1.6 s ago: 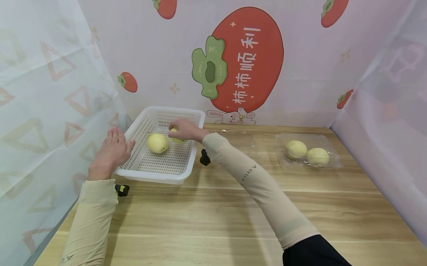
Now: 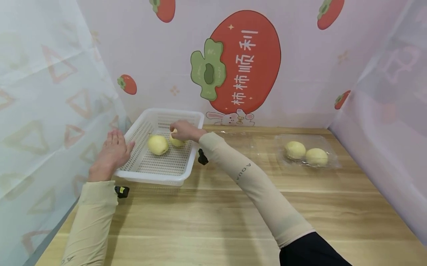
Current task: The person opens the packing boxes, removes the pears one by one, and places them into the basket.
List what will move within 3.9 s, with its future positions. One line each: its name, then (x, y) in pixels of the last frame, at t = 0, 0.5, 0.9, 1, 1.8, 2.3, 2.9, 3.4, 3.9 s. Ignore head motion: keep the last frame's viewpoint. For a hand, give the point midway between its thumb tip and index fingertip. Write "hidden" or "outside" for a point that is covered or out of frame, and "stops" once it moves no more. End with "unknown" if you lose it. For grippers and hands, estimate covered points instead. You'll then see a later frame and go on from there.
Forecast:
left hand: (121, 135) (122, 136) (122, 136) (123, 135) (144, 134) (182, 138) (224, 153) (248, 154) (270, 154)
right hand: (167, 133) (174, 124) (178, 122) (181, 121) (207, 121) (243, 115) (289, 113) (314, 119) (325, 132)

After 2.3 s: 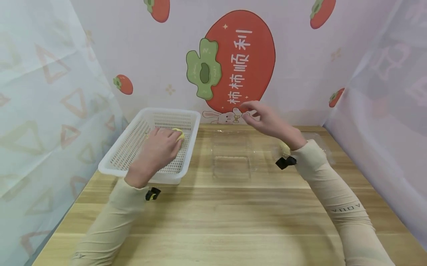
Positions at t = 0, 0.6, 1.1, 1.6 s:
left hand: (178, 137) (219, 151) (243, 152) (264, 151)
right hand: (238, 113) (283, 111) (308, 117) (319, 130)

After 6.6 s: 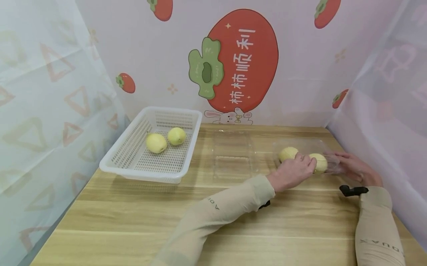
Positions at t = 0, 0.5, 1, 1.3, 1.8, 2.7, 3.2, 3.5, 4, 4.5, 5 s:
left hand: (309, 162) (313, 160) (309, 143) (304, 135) (291, 120) (271, 120) (256, 123) (246, 122) (226, 124) (196, 125) (173, 127)

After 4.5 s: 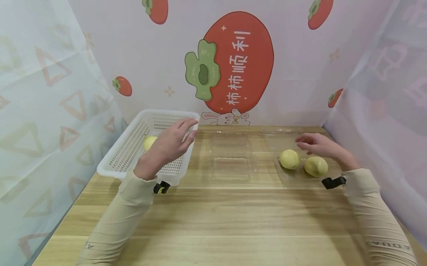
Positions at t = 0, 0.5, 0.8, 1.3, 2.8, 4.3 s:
yellow pear: (290, 159) (290, 159) (290, 159) (287, 159) (288, 158) (260, 133)
left hand: (194, 127) (171, 129) (152, 126) (130, 129) (125, 133) unknown
right hand: (295, 144) (288, 146) (283, 150) (279, 153) (279, 155) (250, 130)

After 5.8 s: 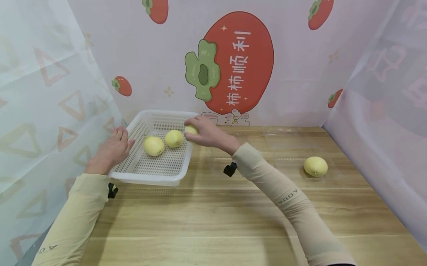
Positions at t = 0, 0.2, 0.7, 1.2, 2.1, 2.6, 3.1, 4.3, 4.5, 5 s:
yellow pear: (192, 133) (183, 136) (168, 144) (165, 153) (162, 163) (161, 164) stops
right hand: (181, 131) (172, 133) (156, 141) (149, 150) (145, 164) (145, 162) (147, 153) (185, 148) (194, 151) (219, 150)

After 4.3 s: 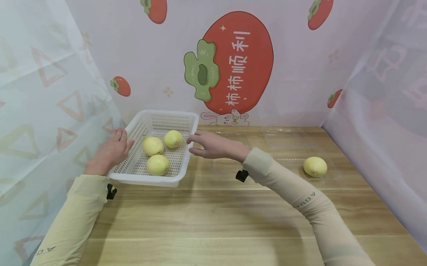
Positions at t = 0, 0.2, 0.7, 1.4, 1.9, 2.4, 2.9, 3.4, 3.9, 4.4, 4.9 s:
yellow pear: (315, 167) (315, 167) (315, 167) (315, 167) (315, 167) (312, 167) (310, 166) (307, 164) (307, 163) (302, 149) (288, 143)
right hand: (184, 149) (194, 151) (219, 150) (267, 154) (295, 159) (308, 169) (300, 166) (296, 162) (297, 158) (292, 146) (276, 140)

